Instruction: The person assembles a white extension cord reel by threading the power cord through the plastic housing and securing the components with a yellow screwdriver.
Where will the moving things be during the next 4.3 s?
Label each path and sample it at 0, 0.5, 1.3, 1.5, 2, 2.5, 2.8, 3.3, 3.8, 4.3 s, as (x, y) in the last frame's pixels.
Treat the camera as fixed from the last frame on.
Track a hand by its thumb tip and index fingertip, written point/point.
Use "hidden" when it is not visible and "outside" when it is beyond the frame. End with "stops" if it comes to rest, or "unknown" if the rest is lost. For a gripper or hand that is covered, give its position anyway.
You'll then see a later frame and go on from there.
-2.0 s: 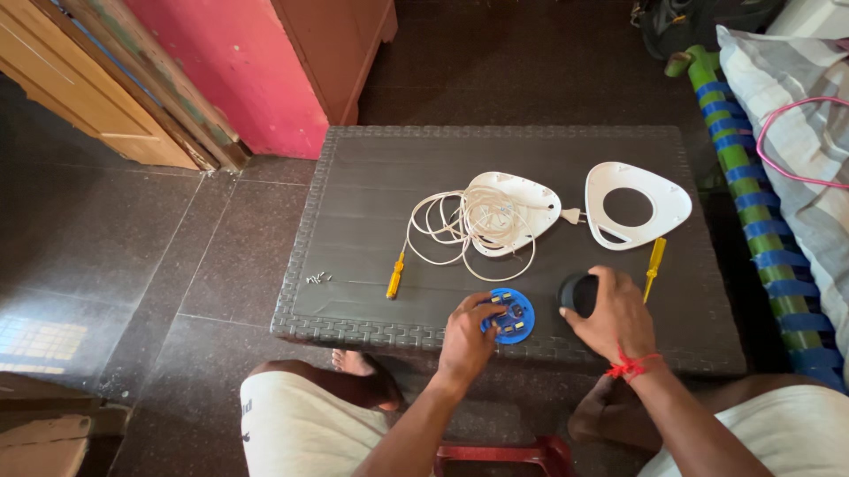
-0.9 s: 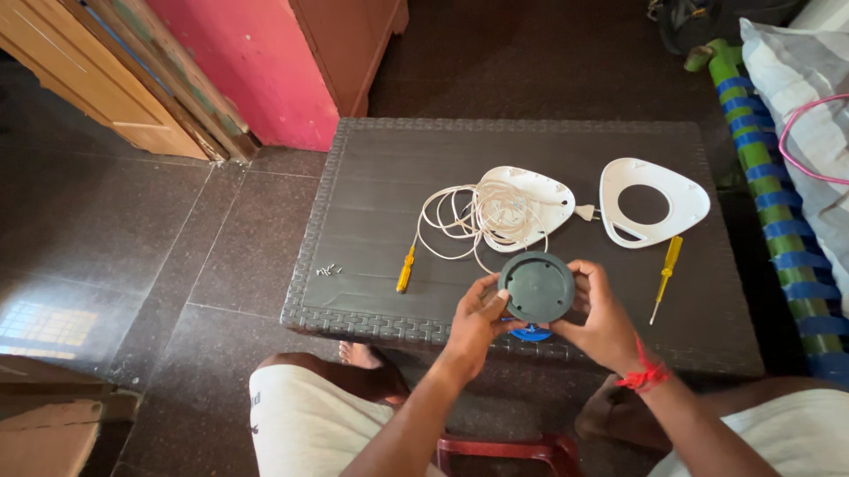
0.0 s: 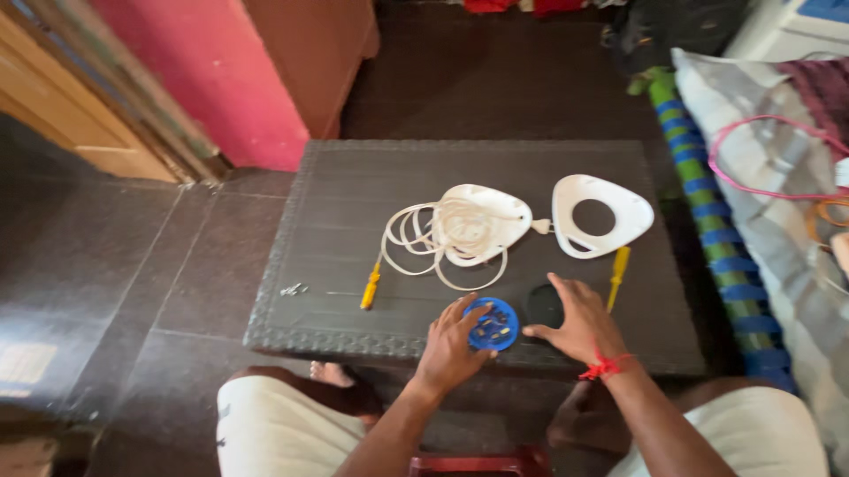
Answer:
blue socket disc: (491, 325) (482, 317) (498, 313) (510, 315) (500, 321) (448, 339) hidden hidden hidden hidden
black round cover: (545, 307) (582, 314) (582, 314) (582, 314) (587, 320) (482, 345) (421, 342) (258, 282) (248, 270) (287, 333)
short yellow screwdriver: (371, 288) (371, 288) (371, 288) (371, 288) (371, 288) (371, 288) (371, 288) (371, 288) (371, 288) (356, 256)
long yellow screwdriver: (620, 269) (594, 274) (578, 274) (583, 280) (591, 335) (508, 304) (480, 298) (392, 281) (373, 303) (350, 292)
left hand: (490, 356)/(484, 305) (482, 349)/(479, 303) (486, 283)/(473, 247) (513, 312)/(500, 274) (511, 323)/(483, 294) (447, 321)/(452, 309) (430, 294)/(448, 301) (292, 269)/(279, 265) (270, 265)/(263, 263) (312, 328)/(304, 315)
right hand: (526, 330)/(553, 271) (593, 314)/(588, 311) (575, 293)/(593, 298) (583, 297)/(595, 307) (579, 306)/(582, 313) (508, 328)/(510, 305) (476, 324)/(482, 301) (384, 293)/(395, 274) (379, 306)/(362, 292) (341, 300)/(351, 262)

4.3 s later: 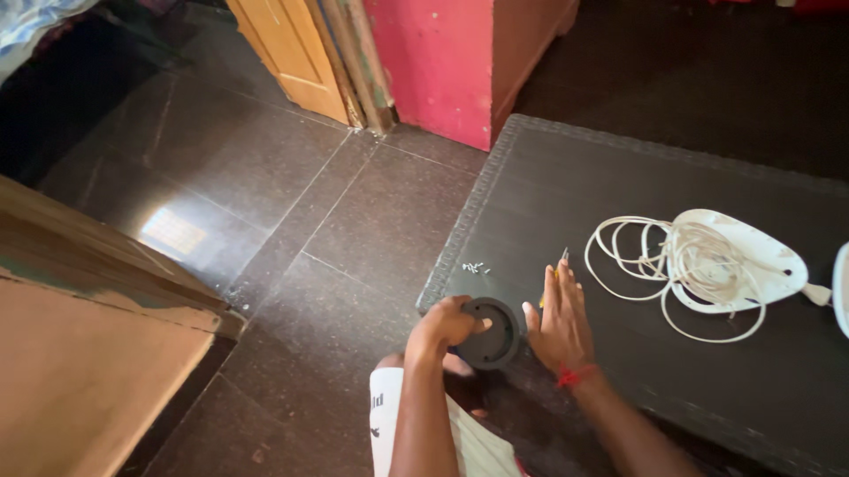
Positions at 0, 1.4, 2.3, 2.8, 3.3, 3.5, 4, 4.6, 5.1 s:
blue socket disc: hidden (492, 272) (538, 181) (542, 170) (542, 170) (526, 160) (553, 181) stops
black round cover: (487, 333) (514, 298) (559, 173) (540, 161) (504, 186) stops
short yellow screwdriver: (560, 264) (510, 230) (511, 231) (509, 230) (511, 226) (508, 227) (504, 244) stops
long yellow screwdriver: (543, 302) (520, 233) (520, 230) (519, 229) (519, 228) (517, 228) (515, 249) stops
white housing base: (732, 261) (732, 261) (732, 261) (732, 261) (732, 261) (732, 261) (732, 261) (732, 261) (728, 281)
left hand: (487, 324)/(473, 303) (513, 296)/(492, 263) (546, 242)/(542, 245) (542, 243)/(539, 246) (529, 240)/(528, 243) (531, 240)/(529, 242) (588, 289)/(581, 266) (670, 365)/(667, 329) (763, 392)/(793, 335)
right hand: (527, 306)/(551, 268) (566, 265)/(544, 259) (573, 167)/(572, 182) (558, 154)/(570, 163) (519, 175)/(525, 166) (522, 172)/(534, 161) (713, 347)/(730, 310) (818, 459)/(806, 441) (835, 441)/(817, 422)

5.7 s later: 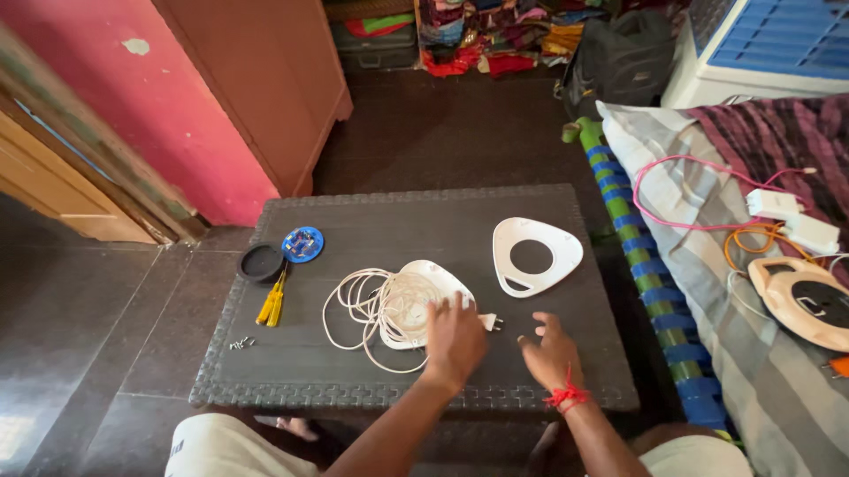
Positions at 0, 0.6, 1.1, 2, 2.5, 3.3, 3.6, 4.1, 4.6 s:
white housing half with round hole: (536, 256) (501, 222) (537, 210) (544, 202) stops
white housing base: (424, 302) (425, 300) (425, 300) (425, 300) (436, 327) (455, 315) (455, 315) (445, 325) (404, 320)
white power cord: (385, 310) (385, 310) (385, 310) (385, 310) (384, 317) (357, 310) (358, 317) (351, 320) (349, 322)
left hand: (480, 323)/(472, 309) (496, 267)/(489, 238) (528, 250)/(523, 221) (405, 382)/(409, 341) (434, 377)/(423, 348) (339, 339)/(327, 331) (371, 353)/(348, 318) (429, 365)/(425, 346) (395, 344)/(385, 335)
right hand: (523, 338)/(540, 314) (522, 331)/(533, 307) (528, 322)/(536, 300) (477, 346)/(486, 305) (510, 366)/(506, 360) (516, 349)/(524, 331) (500, 350)/(505, 334) (472, 353)/(473, 351) (542, 332)/(547, 323)

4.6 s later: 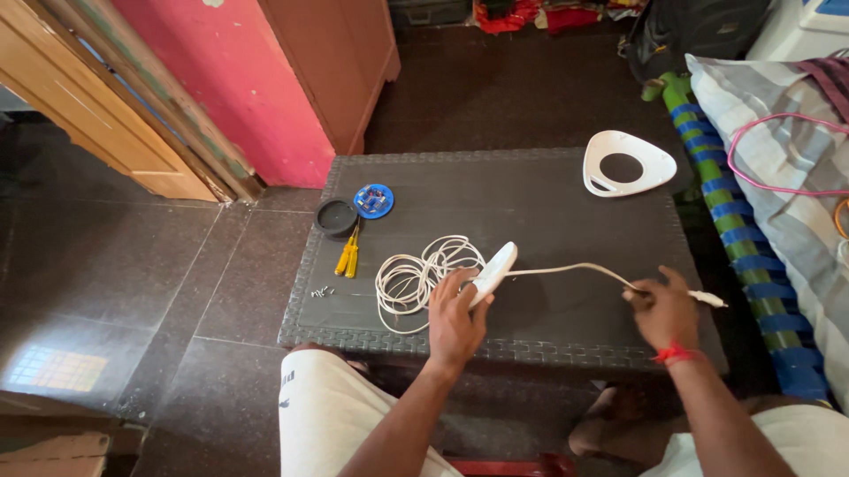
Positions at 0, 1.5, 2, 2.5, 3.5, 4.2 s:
white housing base: (491, 274) (460, 311) (468, 301) (479, 270) (536, 292) (496, 305)
white power cord: (422, 278) (406, 278) (399, 275) (407, 264) (428, 277) (429, 288)
left hand: (488, 296)/(479, 286) (437, 301)/(423, 310) (450, 293)/(437, 301) (455, 288)/(449, 293) (529, 324)/(525, 311) (519, 333)/(517, 321)
right hand: (628, 291)/(633, 282) (501, 266)/(498, 265) (432, 247)/(430, 243) (333, 280)/(335, 278) (583, 303)/(588, 299) (540, 328)/(544, 304)

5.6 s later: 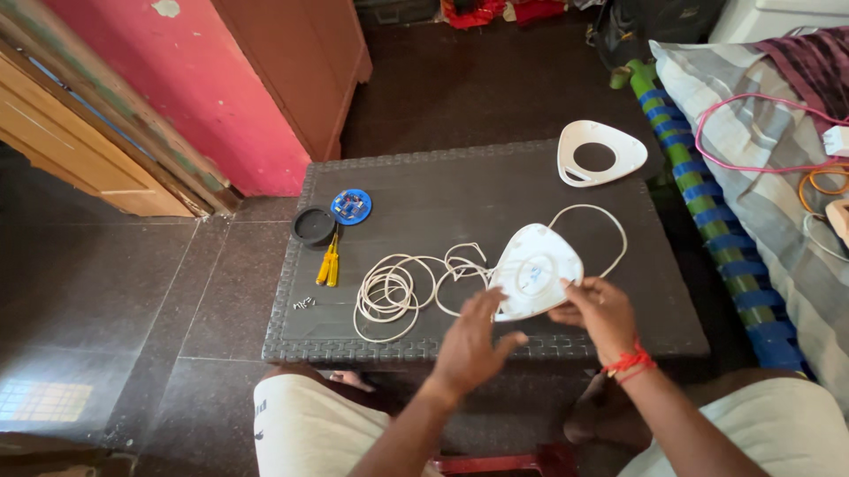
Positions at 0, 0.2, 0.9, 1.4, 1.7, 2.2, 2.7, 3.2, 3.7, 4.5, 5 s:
white housing base: (535, 274) (518, 282) (474, 282) (484, 295) (490, 307) (529, 295) (520, 304) (528, 307) (521, 311) stops
left hand: (523, 335)/(504, 298) (528, 338)/(508, 312) (475, 296)/(465, 290) (501, 316)/(492, 304) (531, 349)/(524, 332) (449, 284)/(450, 283) (496, 312)/(490, 286) (428, 275)/(455, 294) (455, 306)/(455, 299) (482, 316)/(489, 313) (431, 283)/(436, 297)
right hand: (567, 284)/(565, 291) (537, 304)/(534, 307) (621, 262)/(614, 266) (542, 303)/(545, 286) (522, 317)/(528, 300) (581, 294)/(580, 277) (567, 302)/(561, 284) (581, 300)/(574, 287) (579, 303)/(591, 274) (510, 328)/(514, 307) (532, 309)/(523, 296)

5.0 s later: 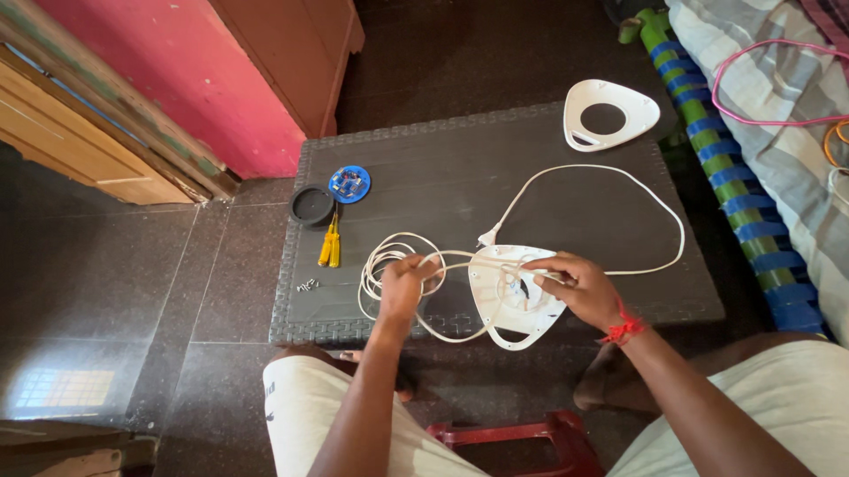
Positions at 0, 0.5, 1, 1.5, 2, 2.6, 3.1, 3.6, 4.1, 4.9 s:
left hand: (432, 260)/(437, 274) (420, 275)/(415, 238) (516, 308)/(511, 275) (471, 270)/(481, 276) (411, 263)/(405, 244) (520, 286)/(507, 268) (452, 257)/(456, 257) (392, 238)/(384, 238) (486, 286)/(479, 270) (483, 293)/(480, 293)
right hand: (537, 283)/(527, 269) (546, 267)/(545, 263) (541, 273)/(542, 270) (564, 258)/(564, 259) (571, 252)/(575, 252) (538, 282)/(540, 280) (552, 258)/(555, 258) (624, 235)/(617, 238) (636, 228)/(623, 223) (530, 292)/(521, 285)

